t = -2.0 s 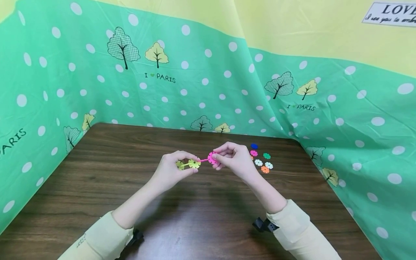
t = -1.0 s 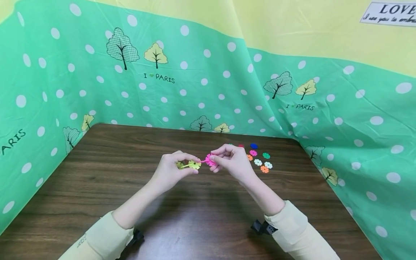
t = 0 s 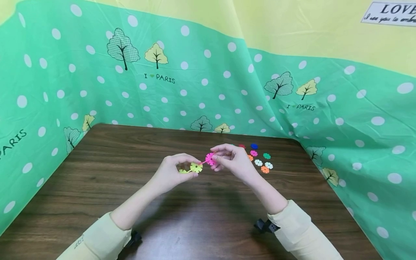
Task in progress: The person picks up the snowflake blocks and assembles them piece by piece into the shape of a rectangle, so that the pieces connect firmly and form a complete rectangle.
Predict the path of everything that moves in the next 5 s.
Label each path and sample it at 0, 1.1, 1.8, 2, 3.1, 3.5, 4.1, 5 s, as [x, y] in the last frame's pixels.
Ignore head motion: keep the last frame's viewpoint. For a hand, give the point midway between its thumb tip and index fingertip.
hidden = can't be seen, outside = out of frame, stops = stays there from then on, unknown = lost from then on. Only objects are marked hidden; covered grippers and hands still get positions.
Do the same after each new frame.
yellow and pink snowflake block chain: [198, 166] [191, 166] [188, 165] [188, 165] [187, 163] [188, 164] [188, 163] [191, 162]
orange snowflake block: [265, 170] [265, 170] [265, 170] [265, 170] [265, 169] [262, 166] [252, 151] [233, 145]
left hand: [205, 170] [199, 169] [195, 167] [194, 167] [194, 166] [194, 167] [195, 166] [198, 164]
right hand: [218, 155] [254, 153] [270, 163] [272, 167] [271, 170] [268, 167] [258, 152] [239, 145]

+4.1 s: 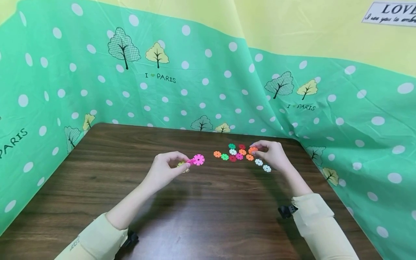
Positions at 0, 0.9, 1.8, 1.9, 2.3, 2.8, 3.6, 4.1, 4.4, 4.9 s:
orange snowflake block: [253, 150] [234, 145] [216, 155] [216, 155] [213, 158] [212, 157] [211, 154] [205, 151] stops
left hand: [196, 165] [199, 164] [203, 164] [203, 164] [205, 165] [204, 165] [205, 162] [201, 160] stops
right hand: [258, 151] [240, 144] [220, 157] [219, 158] [218, 161] [217, 160] [224, 153] [238, 151] [241, 153] [239, 158]

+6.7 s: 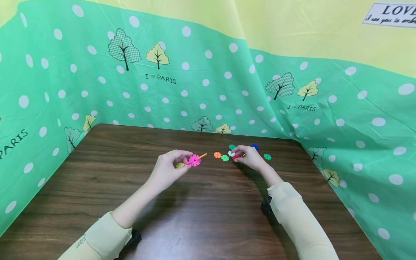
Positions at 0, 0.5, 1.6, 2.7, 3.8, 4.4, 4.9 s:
yellow and pink snowflake block chain: [185, 164] [185, 164] [185, 163] [187, 166] [188, 174] [192, 182] [194, 182]
red snowflake block: [236, 156] [235, 153] [222, 146] [212, 153] [211, 152] [209, 153] [201, 149]
left hand: [197, 161] [198, 162] [199, 161] [201, 163] [207, 163] [208, 160] [204, 155]
right hand: [240, 157] [239, 153] [227, 146] [216, 153] [216, 151] [214, 152] [219, 147]

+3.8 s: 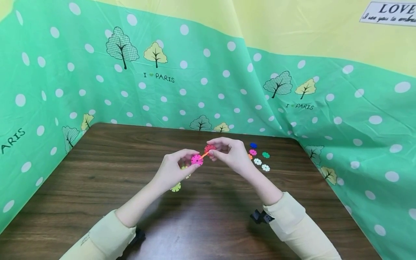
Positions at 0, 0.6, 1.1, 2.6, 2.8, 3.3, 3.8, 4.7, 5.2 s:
yellow and pink snowflake block chain: [187, 172] [191, 180] [192, 181] [191, 176] [192, 178] [195, 178] [196, 181] [193, 183] [192, 183]
orange snowflake block: [204, 155] [204, 158] [198, 155] [194, 155] [193, 156] [194, 157] stops
red snowflake block: [209, 150] [207, 151] [200, 147] [195, 147] [193, 148] [194, 150] stops
light green snowflake block: [223, 156] [223, 156] [223, 156] [223, 156] [223, 156] [223, 156] [224, 155] [224, 153] [223, 148]
left hand: [205, 162] [206, 158] [202, 154] [199, 154] [199, 155] stops
right hand: [214, 149] [213, 150] [217, 146] [230, 153] [229, 155] [229, 156] [229, 157] [229, 154] [228, 149]

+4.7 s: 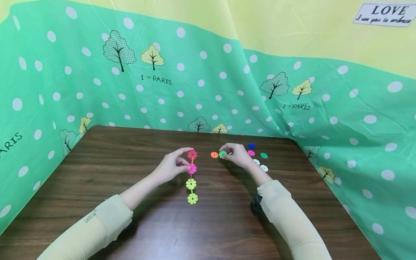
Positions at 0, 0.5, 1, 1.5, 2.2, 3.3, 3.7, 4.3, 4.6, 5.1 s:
light green snowflake block: [222, 154] [221, 149] [212, 152] [204, 154] [200, 155] [198, 157] [196, 156] stops
right hand: [227, 155] [226, 150] [219, 153] [210, 155] [206, 156] [206, 159] [205, 158] [221, 155] [228, 155] [223, 156]

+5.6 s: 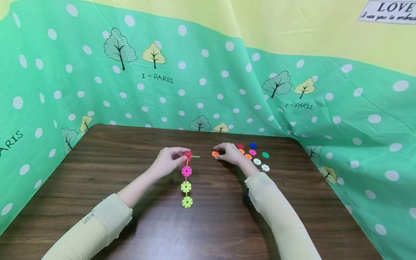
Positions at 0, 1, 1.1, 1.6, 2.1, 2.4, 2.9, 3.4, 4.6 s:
yellow and pink snowflake block chain: [186, 186] [190, 186] [190, 186] [190, 186] [190, 186] [190, 185] [192, 186] [192, 186] [197, 187]
orange snowflake block: [215, 153] [215, 153] [216, 153] [218, 150] [216, 148] [213, 150] [207, 152] [205, 153] [203, 154]
right hand: [221, 153] [220, 154] [221, 153] [222, 150] [220, 148] [218, 149] [211, 151] [210, 152] [207, 154]

